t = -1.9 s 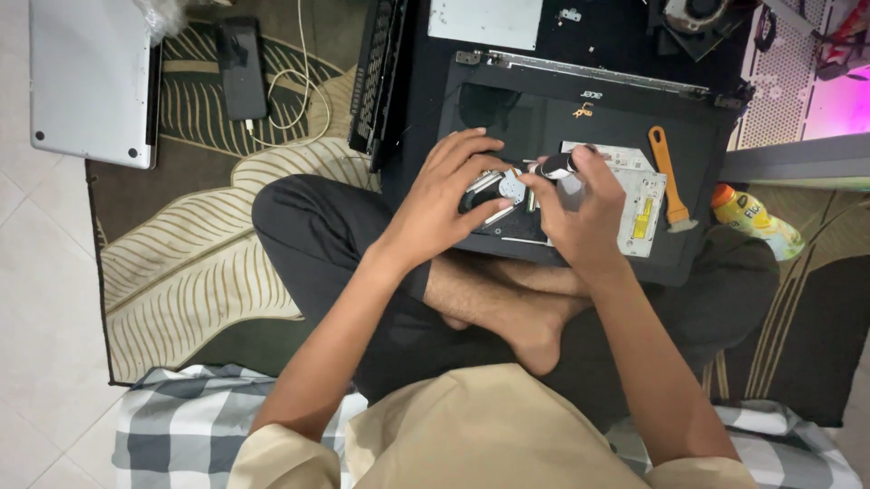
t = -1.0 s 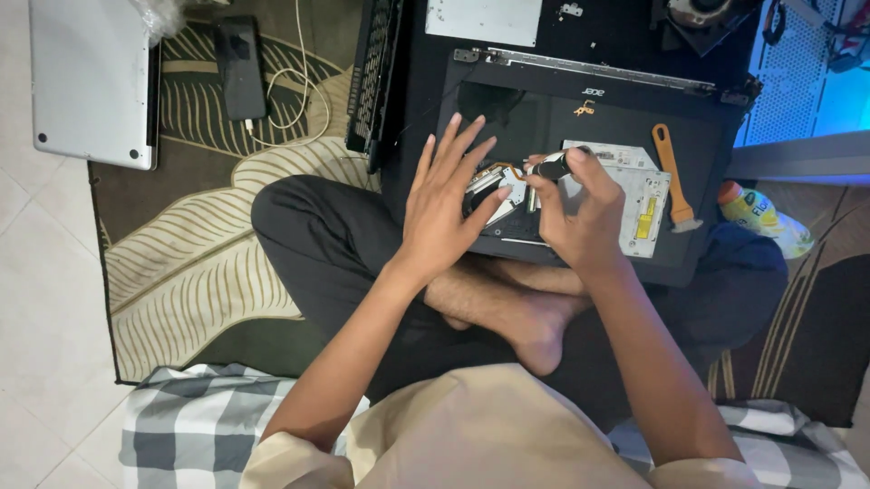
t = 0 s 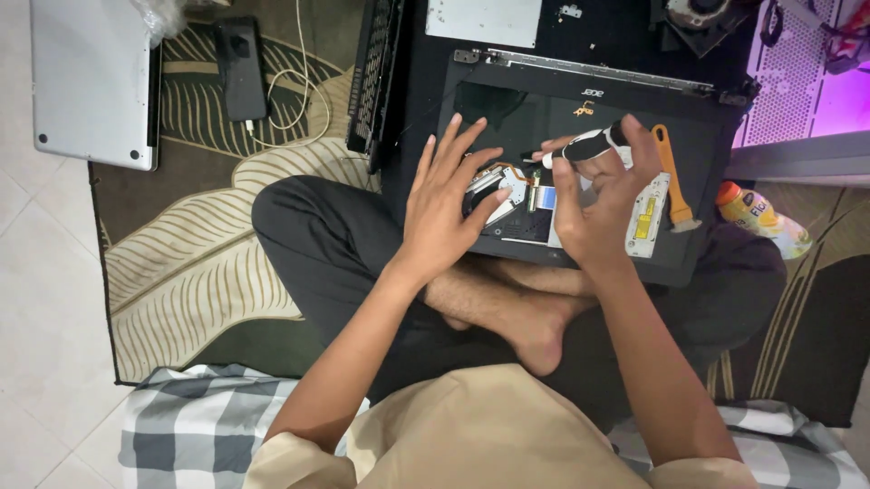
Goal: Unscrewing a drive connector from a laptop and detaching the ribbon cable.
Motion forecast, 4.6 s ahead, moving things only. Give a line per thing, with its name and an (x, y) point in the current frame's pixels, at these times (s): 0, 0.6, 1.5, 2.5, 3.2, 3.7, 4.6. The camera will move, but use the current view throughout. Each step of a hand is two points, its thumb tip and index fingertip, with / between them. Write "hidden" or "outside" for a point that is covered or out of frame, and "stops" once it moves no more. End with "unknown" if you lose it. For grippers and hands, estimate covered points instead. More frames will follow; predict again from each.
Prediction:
black and white screwdriver: (585, 147) (577, 151) (607, 126) (625, 124) (656, 124) (652, 128) (656, 143)
left hand: (511, 192)/(503, 152) (503, 187)/(502, 151) (500, 162)/(498, 130) (512, 15)/(509, 16) (545, 145)/(566, 147) stops
right hand: (565, 160)/(634, 115) (558, 164)/(620, 119) (583, 145)/(660, 87) (591, 139)/(676, 90) (629, 141)/(723, 109) (616, 141)/(717, 107) (620, 151)/(743, 134)

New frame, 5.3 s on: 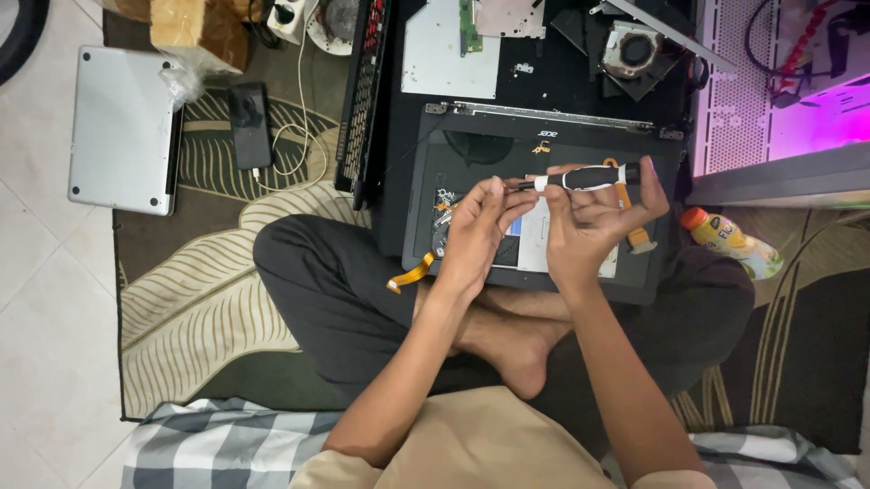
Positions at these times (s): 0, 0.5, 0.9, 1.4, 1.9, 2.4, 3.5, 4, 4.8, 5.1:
black and white screwdriver: (585, 178) (583, 179) (580, 184) (587, 179) (593, 175) (524, 189) (499, 194) (487, 188) stops
left hand: (495, 183)/(516, 186) (496, 184)/(516, 185) (497, 185)/(517, 186) (496, 183)/(514, 186) (468, 201)/(485, 194) (463, 223)/(465, 187) (472, 221)/(466, 176) (469, 222)/(464, 181) (468, 221)/(460, 175) (467, 221)/(455, 172)
right hand: (564, 183)/(656, 166) (564, 187)/(656, 174) (560, 186)/(651, 173) (563, 182)/(656, 169) (553, 180)/(646, 165) (522, 200)/(572, 166) (496, 206)/(523, 171) (482, 203)/(502, 164) (488, 205)/(496, 164) (489, 202)/(501, 160)

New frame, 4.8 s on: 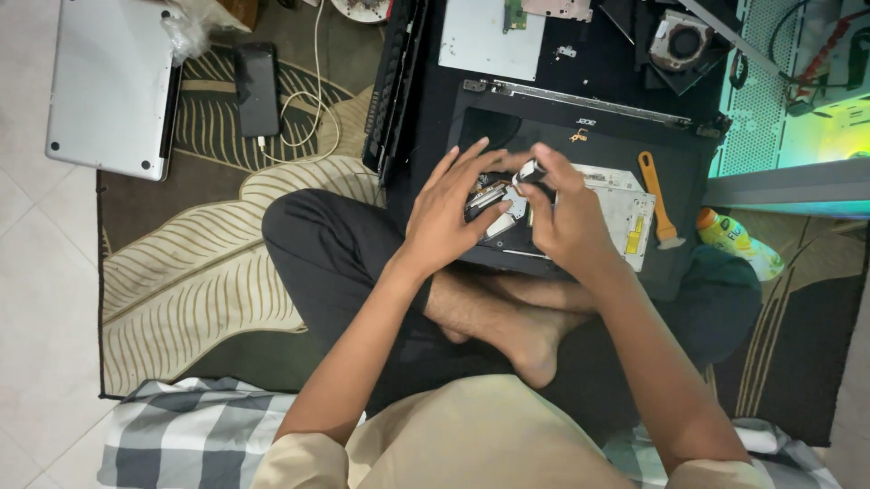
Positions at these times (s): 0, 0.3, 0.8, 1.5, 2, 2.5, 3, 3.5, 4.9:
black and white screwdriver: (530, 173) (534, 167) (537, 170) (530, 175) (529, 170) (532, 173) (573, 22) (540, 20) (595, 165)
left hand: (511, 203)/(508, 155) (510, 203)/(504, 151) (509, 202)/(503, 156) (509, 204)/(504, 156) (508, 203)/(505, 154) (509, 204)/(502, 154) (503, 193)/(503, 152) (502, 191)/(503, 161) (517, 199)/(515, 193)
right hand: (530, 188)/(548, 145) (532, 186)/(553, 142) (518, 183)/(551, 135) (524, 188)/(544, 149) (514, 188)/(546, 140) (526, 186)/(549, 144) (538, 35)/outside (512, 35)/outside (562, 184)/(648, 146)

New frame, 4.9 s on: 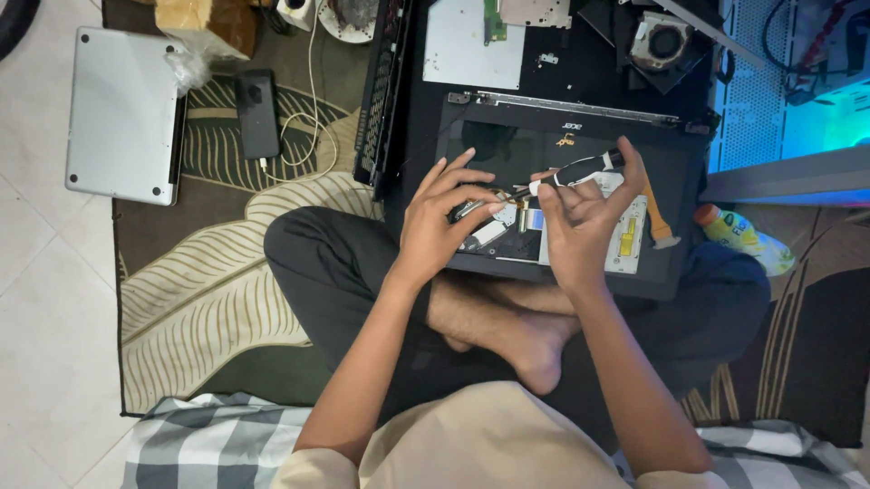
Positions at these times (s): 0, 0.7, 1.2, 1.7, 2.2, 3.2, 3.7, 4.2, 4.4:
black and white screwdriver: (578, 170) (567, 176) (566, 193) (545, 210) (531, 212) (527, 217) stops
right hand: (548, 190)/(628, 148) (537, 194)/(616, 146) (538, 208)/(610, 170) (535, 224)/(572, 187) (538, 228)/(548, 190) (524, 232)/(539, 200) (515, 230)/(539, 194) (509, 232)/(534, 200) (517, 227)/(535, 195)

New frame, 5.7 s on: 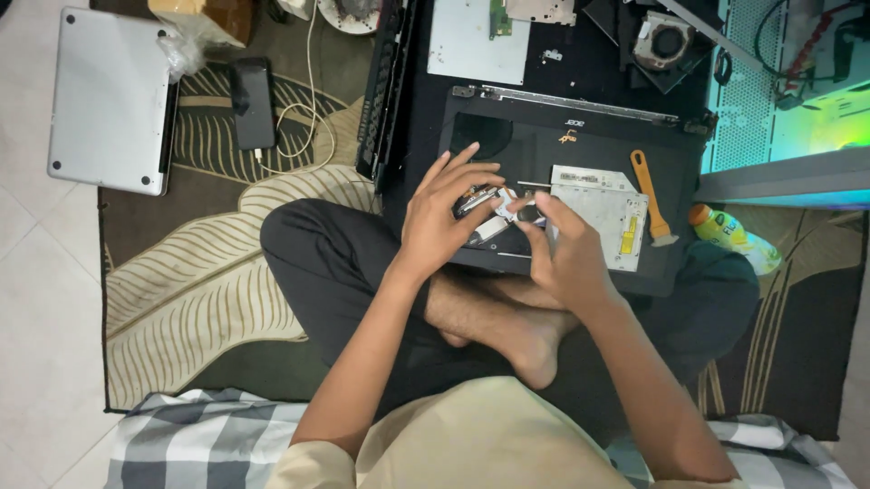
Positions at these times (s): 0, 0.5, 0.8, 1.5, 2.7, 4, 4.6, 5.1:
black and white screwdriver: (530, 213) (530, 212) (530, 212) (530, 212) (571, 82) (581, 179) (583, 179) (580, 188)
right hand: (530, 225)/(547, 196) (516, 225)/(541, 194) (523, 223)/(540, 192) (526, 224)/(543, 195) (541, 79)/(550, 67) (565, 188)/(624, 158) (565, 183)/(632, 151) (566, 195)/(631, 172)

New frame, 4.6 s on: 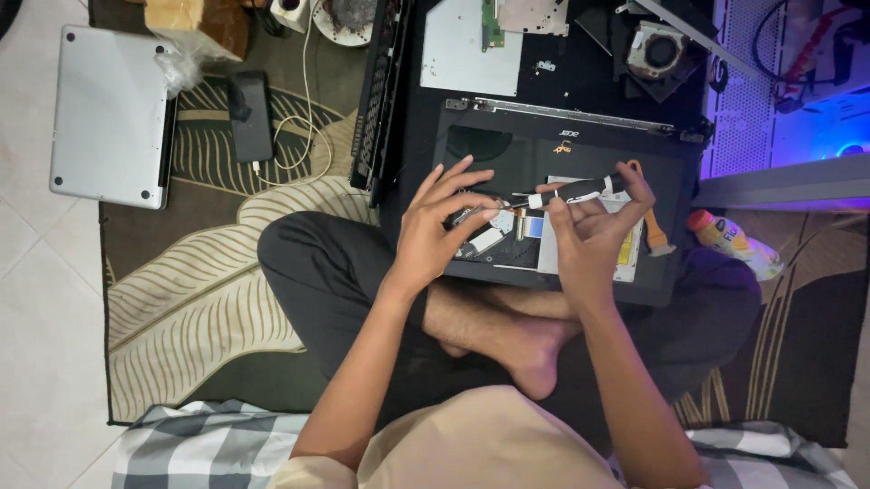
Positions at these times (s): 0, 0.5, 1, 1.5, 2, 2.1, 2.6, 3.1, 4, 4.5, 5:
black and white screwdriver: (574, 193) (571, 200) (570, 203) (569, 203) (572, 201) (571, 200) (570, 201) (569, 201) (655, 188) (681, 182) (678, 184)
left hand: (499, 214)/(501, 206) (492, 210)/(498, 205) (491, 210)/(496, 206) (491, 210)/(496, 205) (497, 213)/(499, 200) (497, 214)/(496, 202) (496, 214)/(494, 208) (494, 213)/(494, 209) (496, 221)/(494, 196) (573, 331)/(589, 264) (482, 297)/(485, 275)
right hand: (556, 197)/(622, 165) (558, 208)/(622, 184) (555, 208)/(618, 185) (554, 208)/(617, 188) (552, 205)/(613, 189) (554, 206)/(616, 187) (558, 210)/(620, 188) (555, 210)/(620, 185) (661, 184)/(663, 190) (665, 186)/(686, 173) (664, 195)/(691, 178)

